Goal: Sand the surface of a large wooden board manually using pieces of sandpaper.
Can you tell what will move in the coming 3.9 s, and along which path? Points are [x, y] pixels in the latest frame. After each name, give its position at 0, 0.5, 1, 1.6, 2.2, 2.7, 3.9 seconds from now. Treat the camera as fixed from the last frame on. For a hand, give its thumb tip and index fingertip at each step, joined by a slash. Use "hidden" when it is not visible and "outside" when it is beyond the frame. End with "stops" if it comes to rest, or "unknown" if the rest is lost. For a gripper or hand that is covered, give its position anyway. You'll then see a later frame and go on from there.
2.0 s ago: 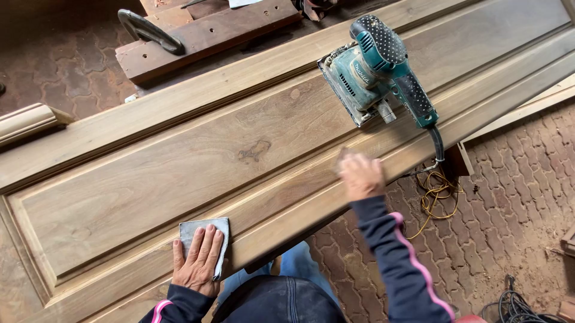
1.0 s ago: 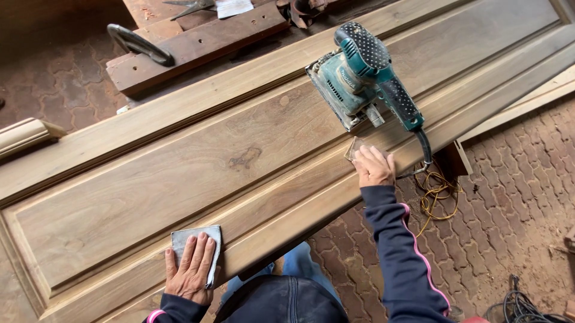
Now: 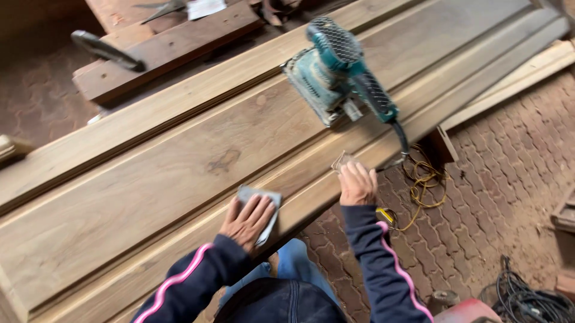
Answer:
light blue-gray sandpaper sheet: [260, 210] [306, 182] [329, 155] [286, 183] [290, 181] [287, 183] [367, 137]
folded brown sandpaper piece: [347, 165] [379, 184] [396, 147] [353, 171] [383, 152] [401, 132] [446, 90]
left hand: [259, 237]/[271, 202] [313, 203]/[321, 175] [337, 177]/[338, 150] [305, 194]/[292, 173] [307, 192]/[296, 172] [305, 193]/[293, 172] [365, 162]/[373, 131]
right hand: [335, 176]/[334, 170] [384, 191]/[383, 184] [393, 161]/[385, 155] [367, 178]/[357, 181] [396, 154]/[385, 157] [405, 142]/[395, 141] [438, 94]/[436, 93]

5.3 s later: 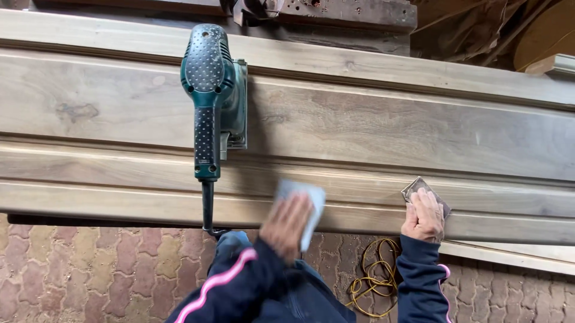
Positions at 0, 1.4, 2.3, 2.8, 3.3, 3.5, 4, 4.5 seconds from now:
light blue-gray sandpaper sheet: [299, 208] [252, 182] [252, 181] [312, 194] [368, 202] [385, 182] [362, 186] [389, 181]
folded brown sandpaper piece: [425, 198] [306, 185] [334, 181] [442, 130] stops
left hand: [297, 238]/[306, 210] [263, 201]/[251, 176] [263, 193]/[252, 172] [321, 207]/[310, 182] [360, 208]/[349, 200] [283, 194]/[274, 188] [348, 203]/[319, 178] [300, 196]/[300, 181]
right hand: [410, 204]/[414, 194] [292, 197]/[291, 184] [335, 196]/[318, 181] [446, 141]/[437, 129] [390, 204]/[379, 188] [408, 186]/[399, 180] [386, 185]/[383, 171] [386, 195]/[373, 184]

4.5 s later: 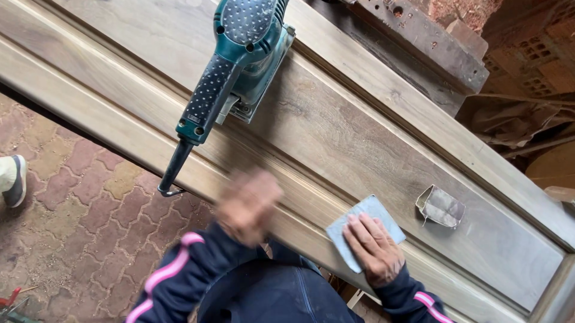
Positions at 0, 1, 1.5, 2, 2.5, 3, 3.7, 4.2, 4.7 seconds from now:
light blue-gray sandpaper sheet: [364, 231] [351, 217] [354, 220] [351, 219] [346, 216] [346, 216] [396, 278] [395, 270] [420, 296]
left hand: [269, 201]/[277, 187] [248, 177]/[241, 151] [249, 175]/[242, 150] [248, 176]/[241, 151] [239, 170]/[231, 147] [247, 176]/[237, 150] [242, 182]/[240, 156] [236, 180]/[235, 152] [251, 205]/[249, 172]
right hand: [354, 242]/[347, 226] [346, 229]/[332, 215] [351, 232]/[335, 218] [348, 228]/[331, 218] [335, 227]/[323, 214] [335, 229]/[322, 214] [373, 278]/[382, 258] [382, 257]/[392, 250] [410, 278]/[421, 274]

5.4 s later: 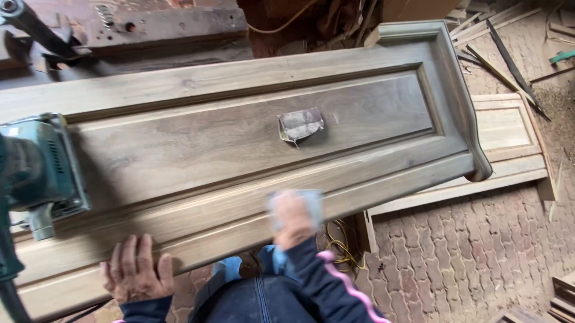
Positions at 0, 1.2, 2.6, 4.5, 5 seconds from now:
light blue-gray sandpaper sheet: [296, 209] [344, 196] [236, 240] [384, 194] [361, 182]
left hand: [168, 255]/[147, 238] [145, 255]/[138, 262] [152, 251]/[148, 254] unknown
right hand: [281, 213]/[280, 199] [335, 201]/[320, 194] [249, 257]/[239, 231] [383, 205]/[376, 196] [357, 190]/[353, 173]

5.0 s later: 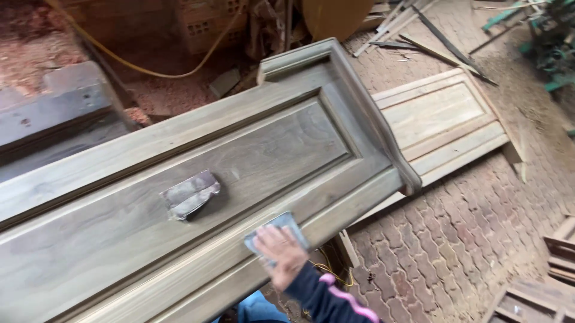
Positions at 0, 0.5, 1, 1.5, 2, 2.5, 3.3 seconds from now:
light blue-gray sandpaper sheet: [275, 239] [213, 276] [308, 153] [250, 161] [26, 292] [51, 258] [159, 215]
folded brown sandpaper piece: [190, 195] [190, 195] [181, 212] outside outside outside outside
right hand: [272, 249]/[263, 231] [219, 294]/[201, 271] [287, 158]/[288, 144] [238, 173]/[233, 160] [43, 305]/[11, 297] [44, 284]/[23, 260] [146, 222]/[145, 211]

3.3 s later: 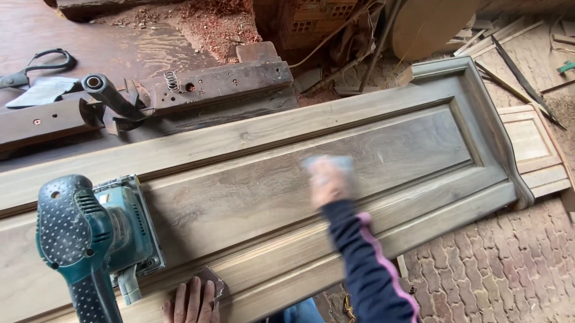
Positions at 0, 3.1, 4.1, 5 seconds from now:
light blue-gray sandpaper sheet: [328, 174] [394, 138] [313, 134] [310, 136]
folded brown sandpaper piece: [207, 287] [218, 281] [232, 275] [237, 272]
left hand: [215, 299]/[208, 284] [228, 289]/[221, 281] [246, 280]/[235, 271] [250, 273]/[238, 269]
right hand: [315, 178]/[316, 169] [384, 140]/[378, 132] [306, 139]/[293, 132] [302, 143]/[299, 128]

